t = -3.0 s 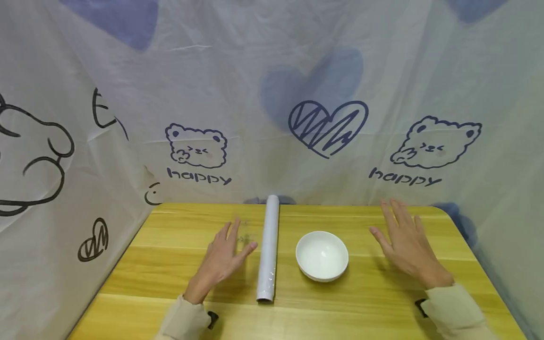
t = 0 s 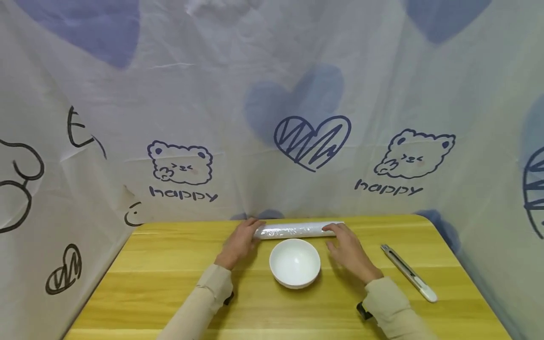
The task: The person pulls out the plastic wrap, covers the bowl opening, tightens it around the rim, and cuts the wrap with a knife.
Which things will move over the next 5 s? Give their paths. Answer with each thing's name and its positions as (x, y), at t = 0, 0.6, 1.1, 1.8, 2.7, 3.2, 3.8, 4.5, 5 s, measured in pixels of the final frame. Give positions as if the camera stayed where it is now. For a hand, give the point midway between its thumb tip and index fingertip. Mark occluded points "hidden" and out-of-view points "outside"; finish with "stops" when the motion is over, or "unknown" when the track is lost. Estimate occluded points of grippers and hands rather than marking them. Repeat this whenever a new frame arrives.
roll of plastic wrap: (298, 230) (293, 231) (294, 234) (295, 232) (294, 228) (292, 227) (291, 231) (292, 236) (293, 241)
left hand: (261, 227) (256, 230) (254, 226) (252, 215) (248, 202) (245, 195) (244, 191) (243, 190) (240, 206)
right hand: (321, 232) (323, 227) (327, 223) (328, 210) (330, 197) (330, 190) (331, 188) (333, 186) (338, 203)

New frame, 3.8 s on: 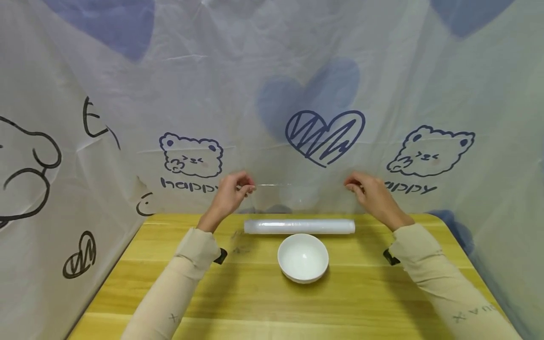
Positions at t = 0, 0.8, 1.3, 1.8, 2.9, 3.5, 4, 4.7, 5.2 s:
roll of plastic wrap: (299, 227) (300, 231) (301, 237) stops
left hand: (254, 186) (253, 185) (250, 200) (251, 238) (254, 291) (258, 285) (266, 273) (277, 261) (280, 258)
right hand: (341, 185) (344, 183) (350, 201) (355, 242) (348, 296) (343, 294) (333, 280) (324, 261) (322, 260)

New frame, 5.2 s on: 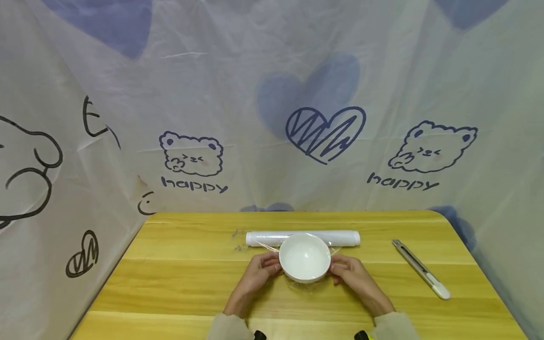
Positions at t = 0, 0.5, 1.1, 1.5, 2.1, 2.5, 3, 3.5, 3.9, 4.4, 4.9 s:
roll of plastic wrap: (303, 236) (303, 236) (302, 236) (308, 242) (322, 257) (324, 262) (323, 263) (323, 263) (327, 261) stops
white bowl: (305, 258) (305, 258) (305, 258) (300, 259) (295, 261) (295, 257) (295, 256) (294, 256) (289, 256) stops
left hand: (281, 256) (276, 257) (293, 264) (282, 251) (268, 239) (270, 232) (277, 235) (282, 253) (278, 252) (275, 252) (274, 251)
right hand: (324, 257) (339, 238) (326, 227) (331, 242) (327, 260) (325, 266) (327, 248) (318, 252) (325, 248) stops

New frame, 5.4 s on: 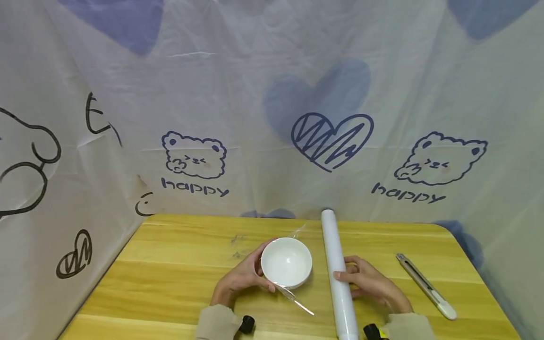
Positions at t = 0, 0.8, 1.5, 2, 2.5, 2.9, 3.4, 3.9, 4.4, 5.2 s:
white bowl: (286, 263) (287, 260) (287, 260) (288, 260) (287, 259) (287, 259) (286, 260) (287, 259) (287, 259) (298, 260)
white and grey utility knife: (427, 286) (427, 286) (427, 286) (427, 286) (422, 278) (418, 272) (420, 259) (412, 257) (415, 256) (353, 238)
left hand: (274, 257) (275, 255) (275, 255) (275, 255) (274, 255) (273, 254) (273, 254) (274, 254) (274, 254) (284, 221)
right hand: (332, 261) (333, 256) (336, 251) (346, 248) (414, 269) (409, 262) (409, 251) (400, 253) (406, 254) (348, 233)

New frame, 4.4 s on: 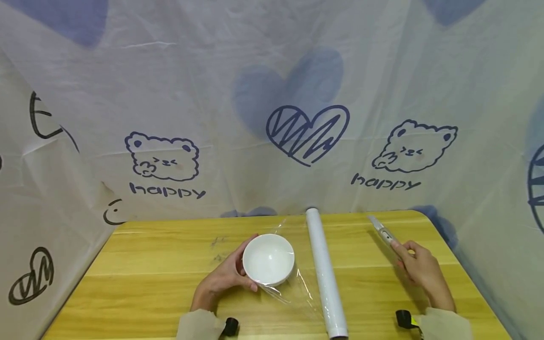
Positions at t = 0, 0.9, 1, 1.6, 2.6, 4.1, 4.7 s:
white bowl: (269, 260) (281, 263) stops
white and grey utility knife: (394, 245) (335, 233) (322, 232) (317, 232) (313, 228) (318, 237) (316, 243)
left hand: (257, 254) (265, 220) (279, 214) (298, 215) stops
right hand: (386, 244) (329, 227) (318, 226) (314, 228) (308, 225) (314, 240) (313, 246)

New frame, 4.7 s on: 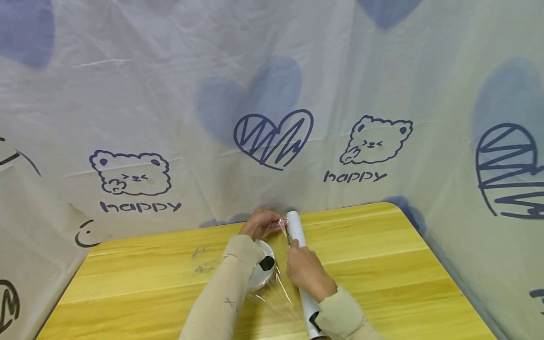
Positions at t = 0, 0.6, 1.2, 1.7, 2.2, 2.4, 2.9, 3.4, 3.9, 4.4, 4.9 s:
white bowl: (262, 266) (262, 266) (262, 266) (262, 266) (262, 266) (262, 266) (262, 266) (262, 266) (262, 266) (251, 265) (250, 265)
white and grey utility knife: (291, 244) (294, 251) (296, 270) (299, 286) (304, 307) (305, 317) (309, 338) (333, 311) (357, 285) (354, 243) (368, 250)
left hand: (280, 217) (281, 216) (280, 215) (281, 215) (281, 216) (281, 216) (282, 216) (281, 217) (266, 212) (235, 251) (237, 263)
right hand: (290, 245) (295, 259) (297, 275) (300, 291) (302, 316) (302, 326) outside unknown

